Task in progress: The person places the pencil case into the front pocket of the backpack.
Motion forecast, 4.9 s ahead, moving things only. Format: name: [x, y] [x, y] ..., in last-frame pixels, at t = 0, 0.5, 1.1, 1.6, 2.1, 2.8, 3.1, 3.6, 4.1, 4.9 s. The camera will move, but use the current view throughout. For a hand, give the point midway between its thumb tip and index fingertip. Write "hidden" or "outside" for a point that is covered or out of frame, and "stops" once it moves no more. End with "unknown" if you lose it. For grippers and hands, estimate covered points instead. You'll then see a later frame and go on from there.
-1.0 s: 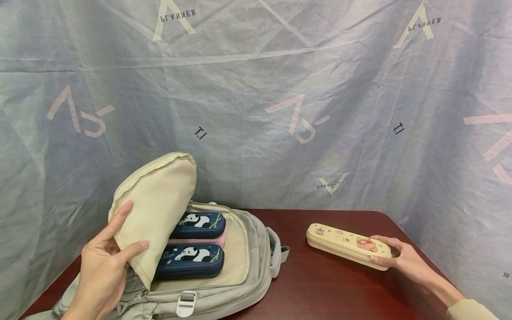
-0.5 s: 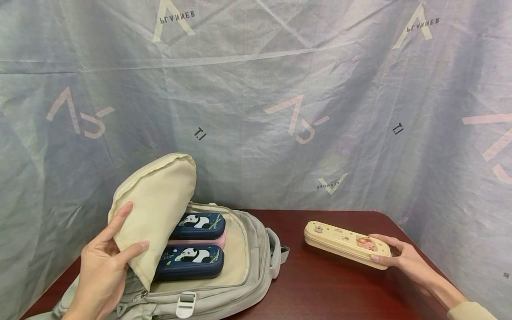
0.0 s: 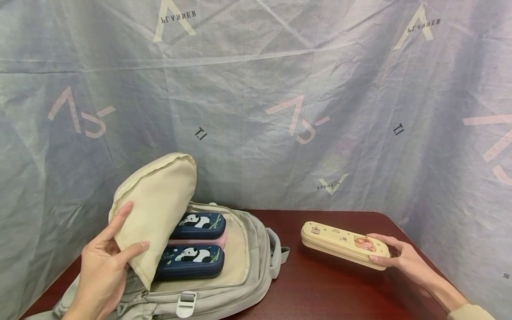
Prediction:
cream-yellow cartoon pencil case: [345, 244] [335, 242] [320, 241] [306, 240] [293, 240] [271, 242] [264, 242] [251, 242] [237, 245] [211, 247]
right hand: [370, 245] [362, 242] [347, 239] [331, 239] [318, 238] [297, 239] [290, 238] [278, 237] [264, 239] [238, 240]

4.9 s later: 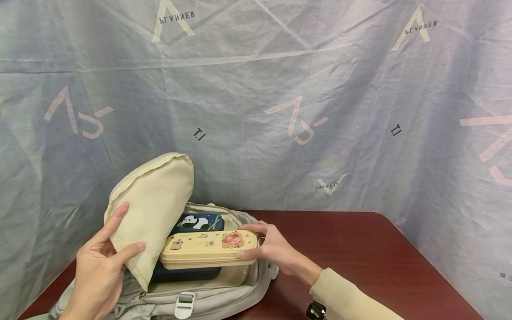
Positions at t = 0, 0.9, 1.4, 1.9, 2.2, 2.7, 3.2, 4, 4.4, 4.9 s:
cream-yellow cartoon pencil case: [210, 248] [198, 249] [192, 248] [190, 249] [188, 248] [183, 248] [184, 248] [180, 248] stops
right hand: [236, 241] [225, 243] [218, 243] [222, 244] [220, 243] [212, 245] [215, 242] [206, 243] stops

